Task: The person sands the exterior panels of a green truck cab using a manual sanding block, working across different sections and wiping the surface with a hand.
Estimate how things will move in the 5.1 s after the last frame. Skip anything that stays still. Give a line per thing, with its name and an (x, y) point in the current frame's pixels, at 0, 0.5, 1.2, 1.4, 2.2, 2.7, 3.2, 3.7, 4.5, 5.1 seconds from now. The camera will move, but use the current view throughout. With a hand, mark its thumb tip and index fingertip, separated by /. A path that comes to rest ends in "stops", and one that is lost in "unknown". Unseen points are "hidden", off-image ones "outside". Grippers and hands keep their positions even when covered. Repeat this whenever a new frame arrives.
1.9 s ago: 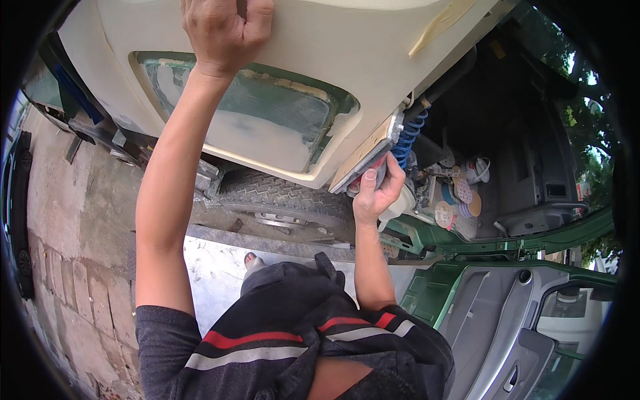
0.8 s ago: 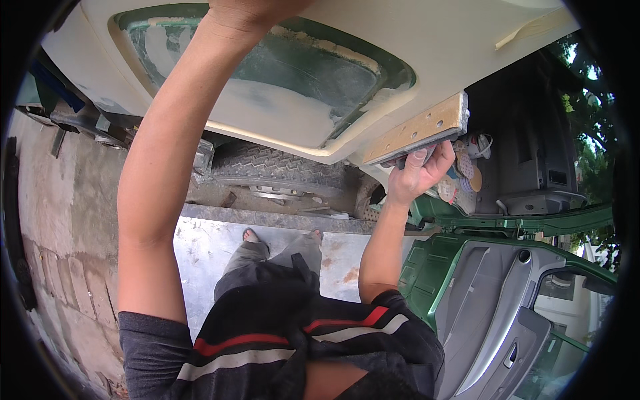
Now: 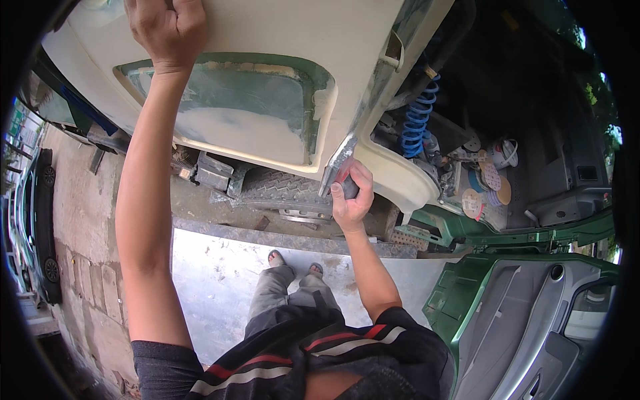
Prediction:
red sanding block with grey handle: (340, 168) (335, 144) (323, 133) (334, 163) (318, 150) (319, 159) (329, 162) (316, 150) (330, 173) (313, 130)
right hand: (331, 178)/(354, 161) (327, 170)/(348, 154) (323, 165)/(346, 146) (323, 173)/(344, 157) (315, 178)/(336, 159) (316, 179)/(335, 161) (322, 179)/(340, 162) (321, 174)/(336, 158) (322, 184)/(336, 172) (319, 169)/(335, 153)

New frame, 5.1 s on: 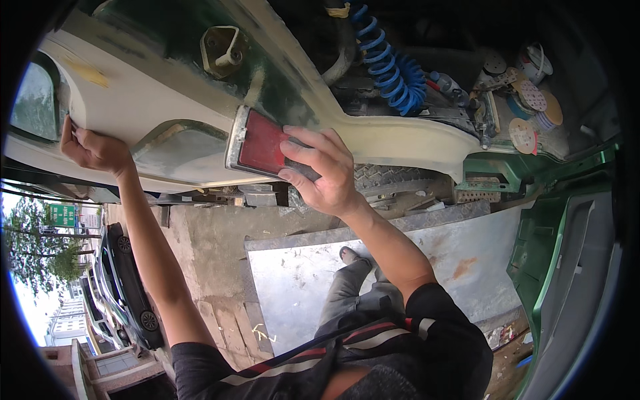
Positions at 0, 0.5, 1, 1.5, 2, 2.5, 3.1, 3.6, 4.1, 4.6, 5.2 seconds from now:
red sanding block with grey handle: (265, 146) (317, 175) (329, 182) (417, 272) (393, 229) (364, 176) (324, 148) (329, 154) (323, 132) (342, 165) (333, 151)
left hand: (78, 130)/(73, 115) (78, 130)/(73, 115) (79, 124)/(75, 111) (265, 174)/(249, 156) (287, 200)/(283, 185) (286, 170)/(265, 168) (271, 163)/(265, 163) (276, 162)/(267, 162) stops
right hand: (292, 178)/(295, 157) (316, 189)/(321, 174) (335, 193)/(339, 178) (414, 268)/(418, 259) (396, 240)/(402, 218) (373, 191)/(377, 165) (327, 152)/(323, 133) (336, 163)/(338, 144) (328, 148)/(330, 120) (338, 169)/(342, 153) (335, 160)/(336, 142)

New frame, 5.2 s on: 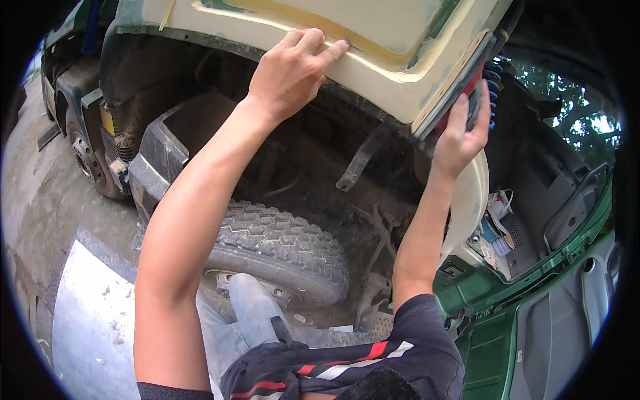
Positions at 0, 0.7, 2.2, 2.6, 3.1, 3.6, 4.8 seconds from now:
red sanding block with grey handle: (458, 88) (483, 56) (494, 34) (430, 114) (425, 121) (424, 124) (462, 71)
left hand: (317, 72)/(349, 43) (315, 72)/(344, 43) (316, 74)/(342, 43) (317, 74)/(342, 43) (314, 73)/(340, 42) (307, 71)/(340, 42) (301, 70)/(331, 41)
right hand: (466, 91)/(480, 77) (484, 63)/(495, 52) (494, 47)/(503, 39) (441, 117)/(462, 102) (434, 120)/(458, 106) (427, 129)/(453, 116) (476, 57)/(489, 50)

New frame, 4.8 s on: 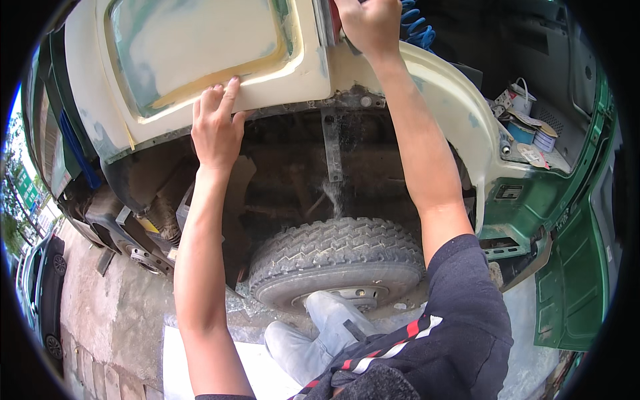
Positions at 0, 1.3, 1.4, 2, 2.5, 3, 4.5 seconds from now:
red sanding block with grey handle: (333, 15) (348, 68) (349, 72) (345, 2) (349, 41) outside (340, 8)
right hand: outside (338, 112)/(342, 65) (338, 115)/(343, 74) (340, 46)/(337, 2) (345, 82)/(340, 38) (329, 26)/outside (336, 49)/(332, 9)

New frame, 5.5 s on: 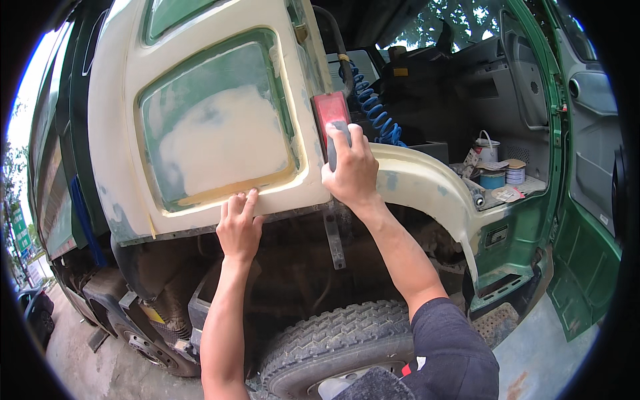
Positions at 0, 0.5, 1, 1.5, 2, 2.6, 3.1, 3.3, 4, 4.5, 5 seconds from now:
red sanding block with grey handle: (334, 127) (321, 90) (348, 211) (335, 137) (341, 149) (315, 54) (301, 28) (308, 27) outside outside outside
left hand: (260, 218)/(255, 191) (258, 221)/(252, 193) (259, 219)/(252, 193) (261, 217)/(254, 192) (263, 218)/(256, 191) (267, 234)/(260, 210) (201, 51)/(200, 36) (210, 40)/(207, 29) (213, 44)/(211, 33) (216, 45)/(215, 33) unknown
right hand: (333, 160)/(331, 130) (319, 122)/(318, 91) (347, 246)/(345, 217) (337, 167)/(333, 137) (345, 156)/(353, 125) (317, 50)/(322, 42) (302, 25)/(312, 22) (311, 23)/(321, 19) outside outside outside

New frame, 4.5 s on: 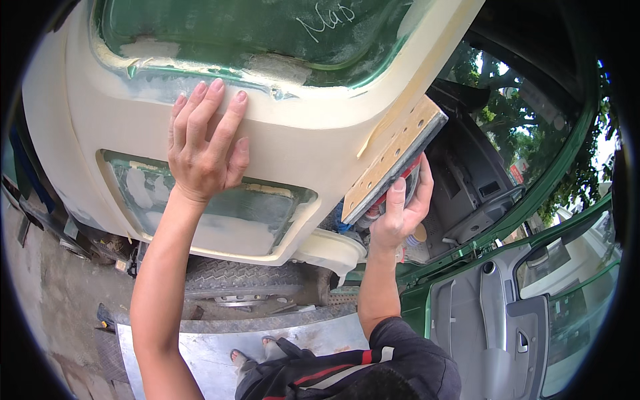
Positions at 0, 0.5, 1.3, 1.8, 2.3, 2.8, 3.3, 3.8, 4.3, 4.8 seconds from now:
red sanding block with grey handle: (396, 163) (408, 130) (396, 146) (427, 80) (459, 38) outside (467, 11) (465, 17) outside (448, 36)
right hand: (397, 177)/(418, 152) (410, 146)/(426, 123) (397, 156)/(415, 132) (434, 91)/(449, 73) (466, 43)/(481, 31) (483, 1)/outside (464, 18)/(488, 10) (463, 25)/(485, 16) outside (437, 55)/(466, 37)

